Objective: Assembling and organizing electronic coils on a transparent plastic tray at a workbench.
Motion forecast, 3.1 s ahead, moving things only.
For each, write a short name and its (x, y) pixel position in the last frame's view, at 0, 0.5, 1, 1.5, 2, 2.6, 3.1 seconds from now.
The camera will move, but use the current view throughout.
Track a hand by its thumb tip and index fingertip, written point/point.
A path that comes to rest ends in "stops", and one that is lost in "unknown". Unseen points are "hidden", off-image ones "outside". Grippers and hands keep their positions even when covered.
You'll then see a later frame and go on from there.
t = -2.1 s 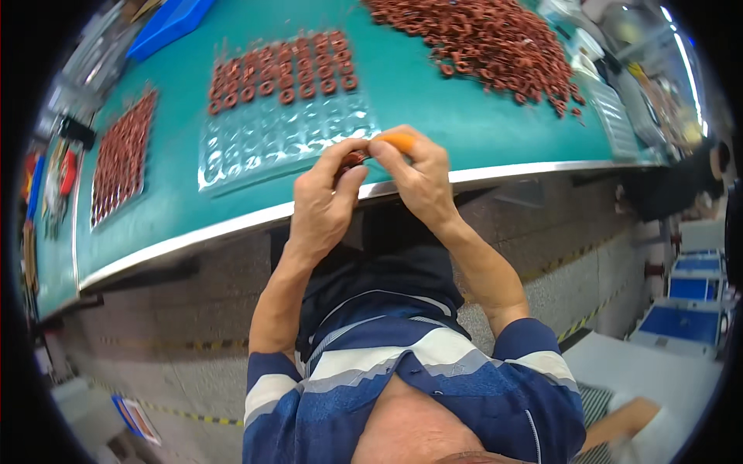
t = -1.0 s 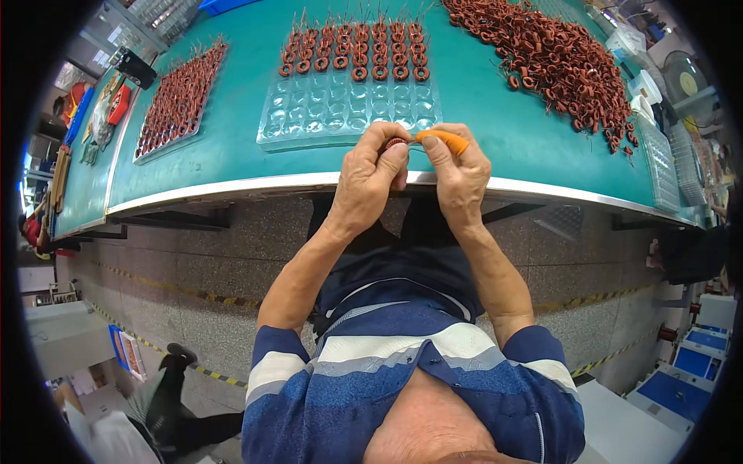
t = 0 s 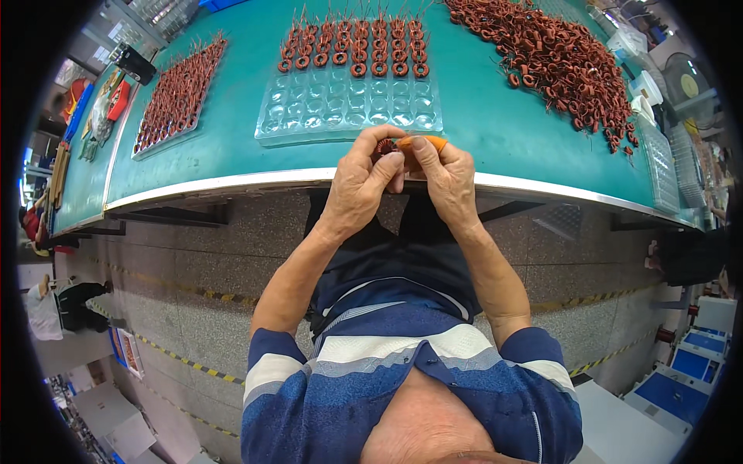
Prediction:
copper wire ring coil: (387, 148) (391, 155) (395, 162) (399, 169) hidden hidden (397, 161)
left hand: (397, 152)/(401, 136) (406, 152)/(415, 161) (432, 157)/(435, 156) (403, 168)/(410, 168) (376, 154)/(385, 151) (384, 140)/(385, 123) (404, 178)/(419, 148)
right hand: (415, 139)/(405, 142) (434, 139)/(429, 138) (448, 149)/(453, 144) (425, 156)/(419, 146) (406, 143)/(406, 136) (406, 140)/(397, 153) (427, 150)/(419, 160)

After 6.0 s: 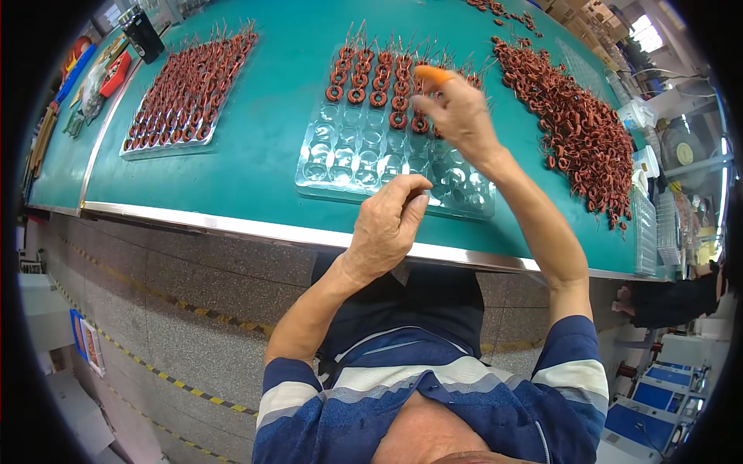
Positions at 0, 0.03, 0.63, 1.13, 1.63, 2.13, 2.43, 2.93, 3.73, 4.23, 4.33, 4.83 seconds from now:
copper wire ring coil: hidden hidden hidden (447, 202) (463, 222) (456, 222) (451, 221) (453, 227) (481, 231) (475, 205) (469, 208) (460, 221)
left hand: (424, 198)/(425, 186) (425, 197)/(425, 185) (434, 196)/(433, 185) (443, 183)/(447, 172) (465, 222)/(468, 225) (440, 220)/(443, 203) (452, 220)/(449, 198) (449, 221)/(453, 198) (472, 222)/(476, 204) (485, 217)/(485, 188) (486, 221)/(487, 193) (453, 230)/(463, 207)
right hand: (421, 97)/(423, 76) (433, 94)/(436, 72) (545, 153)/(548, 141) (444, 200)/(464, 153) (481, 214)/(466, 190) (462, 206)/(452, 186) (477, 216)/(475, 205) (466, 240)/(486, 238) (511, 232)/(522, 223) (512, 211)/(500, 194) (509, 213)/(492, 200) (507, 223)/(486, 222)

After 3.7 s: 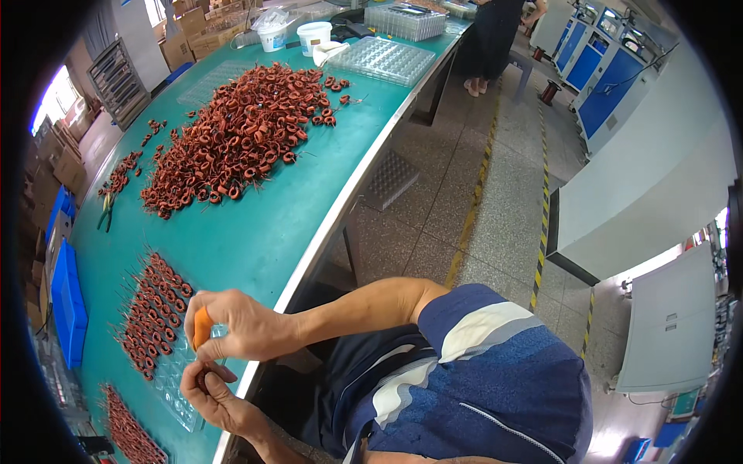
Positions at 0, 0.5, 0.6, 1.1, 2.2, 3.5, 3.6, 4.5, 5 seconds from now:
copper wire ring coil: (206, 378) (208, 352) (209, 357) (220, 363) (219, 373) (231, 368) (227, 365) (235, 357) (232, 358)
left hand: (205, 374)/(199, 361) (215, 349)/(200, 333) (214, 353)/(199, 339) (233, 363)/(216, 350) (200, 375)/(217, 360) (245, 373)/(231, 363) (244, 368)/(229, 359) (237, 356)/(232, 336) (229, 355)/(232, 340)
right hand: (206, 360)/(202, 347) (218, 318)/(211, 314) (217, 324)/(214, 325) (220, 334)/(226, 341) (227, 361)/(227, 358) (232, 353)/(243, 353) (229, 352)/(239, 348) (238, 341)/(229, 330) (239, 332)/(230, 309)

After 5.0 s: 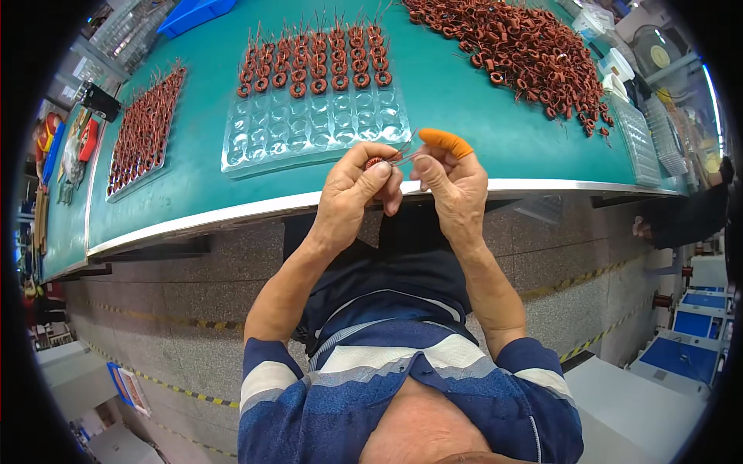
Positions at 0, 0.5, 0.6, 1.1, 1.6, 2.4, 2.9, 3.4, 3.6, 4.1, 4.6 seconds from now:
copper wire ring coil: (376, 166) (374, 165) (373, 166) (380, 164) (361, 172) (367, 162) (367, 173) (366, 152) (311, 100) (274, 93) (278, 94)
left hand: (382, 161)/(395, 154) (386, 159)/(396, 160) (386, 161)/(394, 158) (388, 170)/(392, 159) (361, 168)/(363, 163) (380, 165)/(377, 145) (381, 179)/(378, 161) (371, 161)/(353, 129) (335, 141)/(319, 122) (332, 143)/(329, 134) (338, 143)/(338, 134)
right hand: (418, 159)/(423, 135) (411, 163)/(428, 134) (413, 166)/(428, 140) (416, 168)/(423, 151) (404, 155)/(403, 146) (444, 145)/(431, 139) (401, 163)/(415, 147) (390, 114)/(390, 105) (336, 66)/(332, 59) (279, 67)/(276, 60) (492, 64)/(492, 46)

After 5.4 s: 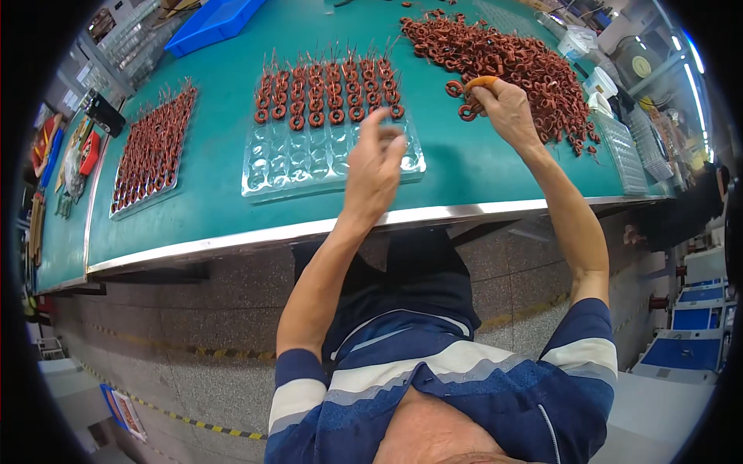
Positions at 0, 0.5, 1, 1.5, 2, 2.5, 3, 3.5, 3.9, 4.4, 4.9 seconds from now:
copper wire ring coil: (454, 88) (435, 117) (410, 157) (404, 150) (382, 153) (372, 164) (366, 163) (365, 185) (361, 182) (373, 190) (373, 195)
copper wire ring coil: (468, 113) (480, 103) (473, 97) stops
left hand: (399, 137)/(385, 114) (432, 109)/(426, 111) (410, 143)/(420, 142) (394, 127)/(409, 129) (393, 156)/(395, 147) (385, 165)/(386, 153) (380, 172)/(379, 153) (380, 185)/(382, 178) (372, 178)/(378, 174) (383, 199)/(381, 181) (375, 196)/(383, 176)
right hand: (474, 87)/(468, 84) (485, 102)/(486, 83) (427, 131)/(422, 125) (433, 125)/(423, 123) (419, 135)/(411, 143) (412, 140)/(398, 147) (411, 153)/(398, 162) (400, 166)/(391, 171) (402, 167)/(402, 156) (401, 171)/(395, 186) (403, 178)/(402, 188)

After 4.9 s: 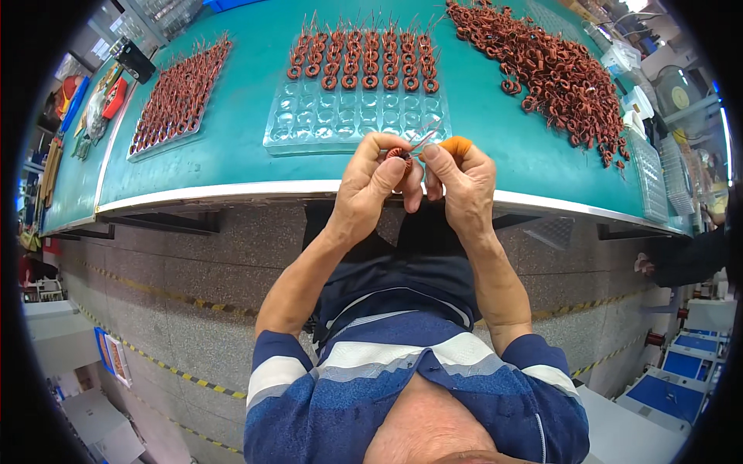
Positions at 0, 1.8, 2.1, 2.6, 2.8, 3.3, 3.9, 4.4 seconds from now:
copper wire ring coil: (398, 159) (376, 162) (356, 152) (320, 81) (311, 85) stops
copper wire ring coil: (511, 86) (511, 86) (511, 86) (511, 86) (511, 86) (471, 106) (422, 135) (414, 141)
left hand: (400, 158)/(411, 141) (389, 161)/(388, 155) (369, 151)/(365, 141) (323, 132)/(309, 117) (311, 134)/(300, 121) (337, 131)/(330, 125) (423, 117)/(438, 114) (434, 153)/(432, 125)
right hand: (431, 146)/(428, 158) (430, 141)/(426, 133) (372, 131)/(373, 127) (314, 67)/(320, 61) (372, 38)/(379, 24) (525, 84)/(530, 79) (440, 139)/(461, 98) (441, 122)/(433, 122)

